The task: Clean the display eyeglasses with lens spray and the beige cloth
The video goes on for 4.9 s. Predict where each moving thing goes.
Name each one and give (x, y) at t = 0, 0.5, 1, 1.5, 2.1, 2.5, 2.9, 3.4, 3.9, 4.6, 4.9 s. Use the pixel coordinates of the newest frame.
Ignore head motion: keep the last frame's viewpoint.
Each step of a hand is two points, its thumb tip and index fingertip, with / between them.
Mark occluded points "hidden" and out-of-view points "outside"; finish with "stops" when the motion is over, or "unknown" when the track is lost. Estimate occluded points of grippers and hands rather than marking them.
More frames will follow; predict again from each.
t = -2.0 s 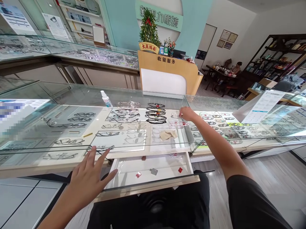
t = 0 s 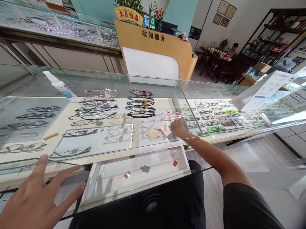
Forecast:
beige cleaning cloth: (158, 132) (158, 132) (158, 132) (158, 132) (158, 132) (158, 132) (158, 132) (158, 132) (158, 132) (172, 115) (213, 111)
left hand: (79, 182)/(74, 169) (80, 181)/(75, 168) (79, 181)/(75, 169) (80, 181)/(75, 169) (80, 184)/(77, 170) (80, 184)/(76, 171) (80, 184)/(76, 171) (80, 182)/(76, 171) (81, 183)/(77, 171) (119, 145)/(119, 138) (140, 116)/(140, 115)
right hand: (174, 128)/(172, 129) (174, 129)/(171, 126) (170, 165)/(173, 167) (174, 120)/(173, 120) (176, 156)/(179, 154) (173, 146)/(175, 143) (172, 139)/(175, 137) (170, 136)/(174, 135) (167, 153)/(168, 147) (174, 118)/(170, 115) (211, 109)/(213, 115)

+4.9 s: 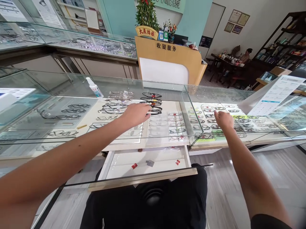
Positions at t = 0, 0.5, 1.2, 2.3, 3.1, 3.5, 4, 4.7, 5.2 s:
black-framed eyeglasses: (153, 112) (164, 129) (158, 139) stops
black-framed eyeglasses: (154, 108) (154, 108) (154, 108) (154, 108) (171, 158) (162, 133) (161, 131) stops
left hand: (148, 112)/(149, 112) (162, 131)/(158, 132) (158, 140)/(156, 140) (160, 118)/(156, 119) (168, 154)/(164, 157) (162, 133)/(159, 135) (162, 133)/(158, 132) (154, 105)/(153, 104) (151, 105)/(149, 103)

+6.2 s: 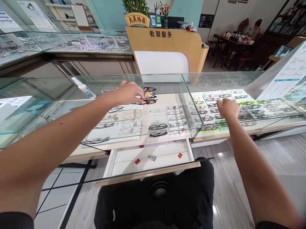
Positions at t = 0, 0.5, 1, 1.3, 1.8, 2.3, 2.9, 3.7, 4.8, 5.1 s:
dark eyeglasses with red tag: (146, 102) (165, 158) (165, 140) (158, 122) (160, 118) stops
dark eyeglasses with yellow tag: (146, 95) (170, 144) (162, 130) (156, 114) (158, 109) (158, 109) (158, 108) (159, 111) stops
left hand: (148, 102)/(142, 102) (164, 160)/(161, 160) (163, 140)/(161, 141) (156, 123)/(155, 125) (158, 118)/(159, 120) (159, 117)/(158, 120) (162, 117)/(160, 112) (163, 116)/(159, 111) (152, 94)/(151, 96) (145, 91)/(146, 92)

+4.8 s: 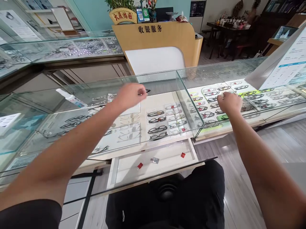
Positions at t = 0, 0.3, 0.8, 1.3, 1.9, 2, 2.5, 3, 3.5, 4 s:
black eyeglasses with red tag: (142, 92) (141, 92) (169, 131) (166, 131) (155, 108) stops
left hand: (146, 96)/(146, 99) (139, 94)/(141, 95) (167, 141)/(170, 131) (168, 143)/(167, 133) (161, 114)/(157, 109) (161, 113)/(157, 110) (162, 115)/(159, 111) (157, 119)/(158, 120) (156, 118)/(157, 121) (160, 122)/(159, 120)

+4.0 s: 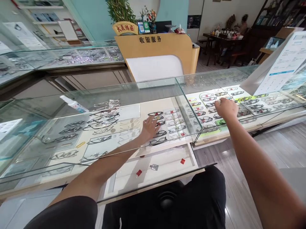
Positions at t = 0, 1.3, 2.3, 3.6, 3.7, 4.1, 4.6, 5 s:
thin-rimmed eyeglasses: (102, 125) (96, 124) (123, 168) (128, 149) (128, 149) (128, 148) (122, 150) (122, 150)
left hand: (159, 126)/(159, 125) (57, 136)/(40, 135) (57, 135)/(40, 136) (54, 136)/(39, 136) stops
right hand: (217, 102)/(219, 104) (103, 123)/(109, 125) (127, 166)/(129, 168) (125, 144)/(128, 142) (125, 143)/(129, 142) (126, 142)/(129, 140) (95, 183)/(104, 181) (104, 112)/(109, 112)

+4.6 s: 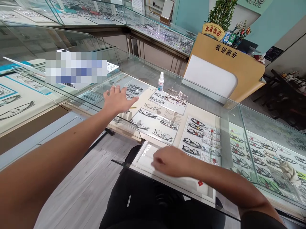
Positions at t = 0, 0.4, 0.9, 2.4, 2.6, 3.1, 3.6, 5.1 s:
thin-rimmed eyeglasses: (175, 101) (175, 101) (173, 100) (172, 111) (172, 109) (172, 111) (173, 110) (175, 109)
right hand: (153, 158)/(161, 162) (176, 100)/(177, 102) (176, 102)/(176, 105) (174, 114)/(172, 115) (173, 113)/(171, 113) (172, 115)/(170, 114) (172, 113)/(172, 115) (145, 127)/(145, 126)

